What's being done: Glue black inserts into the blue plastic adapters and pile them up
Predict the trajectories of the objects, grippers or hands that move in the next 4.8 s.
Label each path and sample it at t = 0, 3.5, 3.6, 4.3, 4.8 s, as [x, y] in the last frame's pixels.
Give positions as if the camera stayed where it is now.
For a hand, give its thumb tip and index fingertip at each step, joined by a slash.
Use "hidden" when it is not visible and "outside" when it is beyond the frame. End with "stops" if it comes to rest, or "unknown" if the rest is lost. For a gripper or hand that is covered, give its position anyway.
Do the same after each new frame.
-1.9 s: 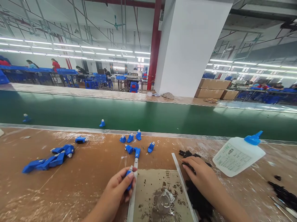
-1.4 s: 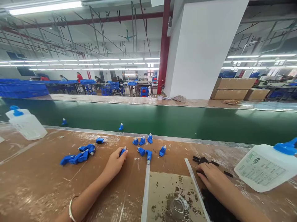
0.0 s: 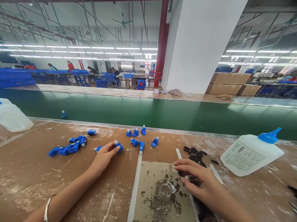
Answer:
blue plastic adapter: [119, 146] hidden hidden [89, 145] [89, 145]
left hand: [122, 143]/[120, 144] [99, 142]/[99, 142] [100, 140]/[100, 138] [131, 148]/[138, 143] [109, 122]/[105, 120]
right hand: [183, 175]/[174, 172] [195, 165]/[193, 159] [191, 154]/[189, 154] [184, 153]/[181, 158] [188, 158]/[177, 158]

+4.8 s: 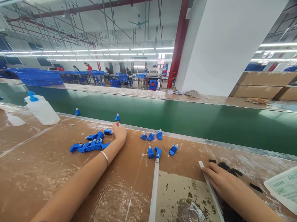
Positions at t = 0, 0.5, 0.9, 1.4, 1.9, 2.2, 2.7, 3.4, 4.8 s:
blue plastic adapter: [117, 118] [127, 115] [137, 134] [173, 207] outside outside outside [167, 215] [112, 147]
black insert: hidden [212, 177] [203, 208] [198, 215] outside outside outside hidden hidden
left hand: [124, 121]/[121, 120] [125, 114]/[123, 113] [132, 125]/[132, 125] [178, 202]/[177, 197] outside/[193, 210] outside/[196, 217] outside/[196, 221] [178, 203]/[177, 207] [155, 157]/[156, 154]
right hand: [216, 175]/[201, 172] [213, 177]/[208, 177] [213, 214]/[204, 206] outside/[199, 218] outside outside outside/[189, 221] [220, 160]/[218, 159] [206, 190]/[198, 182]

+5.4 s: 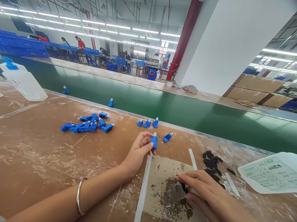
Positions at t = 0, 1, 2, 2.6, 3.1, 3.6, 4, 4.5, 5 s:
blue plastic adapter: [154, 141] [180, 186] [169, 178] [133, 128] [108, 127] stops
blue plastic adapter: [111, 103] [111, 103] [111, 103] [111, 103] [111, 103] [142, 104] [196, 181] [192, 212] [194, 218]
black insert: [184, 187] [188, 187] [171, 179] hidden hidden hidden hidden hidden hidden
black insert: hidden hidden hidden hidden hidden [199, 161] [205, 174] [196, 185] [194, 188]
left hand: [154, 142]/[152, 137] [183, 190]/[176, 175] [172, 167]/[176, 174] [135, 129]/[134, 132] [137, 111]/[134, 107] [140, 106]/[139, 108] [185, 177]/[185, 170] [183, 220]/[201, 202] outside/[204, 203]
right hand: [192, 191]/[177, 178] [192, 192]/[188, 173] [204, 174]/[196, 164] [206, 153]/[204, 152] [202, 154]/[198, 150] [197, 162]/[189, 156] [210, 177]/[200, 172] [196, 190]/[189, 165] [195, 191]/[189, 165]

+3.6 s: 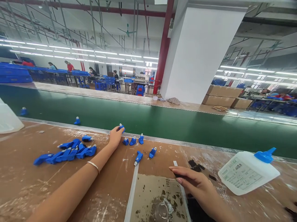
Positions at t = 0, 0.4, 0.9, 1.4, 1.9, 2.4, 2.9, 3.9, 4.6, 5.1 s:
blue plastic adapter: [121, 128] [154, 196] outside outside outside outside outside [138, 187] [154, 209] [158, 217]
black insert: [179, 175] [179, 189] [172, 202] [169, 206] [172, 204] [171, 205] [173, 195] [167, 213] [171, 204] [166, 215]
left hand: [126, 126]/[125, 127] [158, 195]/[161, 188] outside/[174, 220] outside/[177, 220] outside outside outside [149, 181]/[150, 184] [159, 204]/[163, 199] [161, 214]/[167, 205]
right hand: [176, 176]/[171, 172] [182, 191]/[177, 187] [173, 207]/[167, 182] [169, 209]/[166, 182] [175, 205]/[172, 185] [174, 208]/[169, 192] [175, 199]/[172, 187] [179, 211]/[154, 192] [174, 212]/[170, 184] [172, 218]/[165, 192]

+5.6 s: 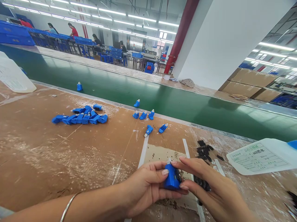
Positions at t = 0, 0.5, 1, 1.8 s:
blue plastic adapter: [171, 176] [169, 175] [161, 167] [157, 160]
left hand: [176, 172]/[181, 167] [170, 170]/[180, 167] [168, 158]/[172, 164] [169, 169]/[165, 165]
right hand: [183, 179]/[178, 162] [179, 180]/[173, 164] [199, 159]/[190, 152] [211, 145]/[203, 143]

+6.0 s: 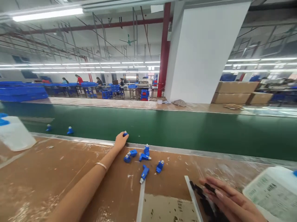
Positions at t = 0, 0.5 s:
blue plastic adapter: [125, 134] outside
black insert: [210, 188] outside
left hand: [131, 132]/[129, 131] outside/[152, 211]
right hand: [216, 187]/[205, 179] outside

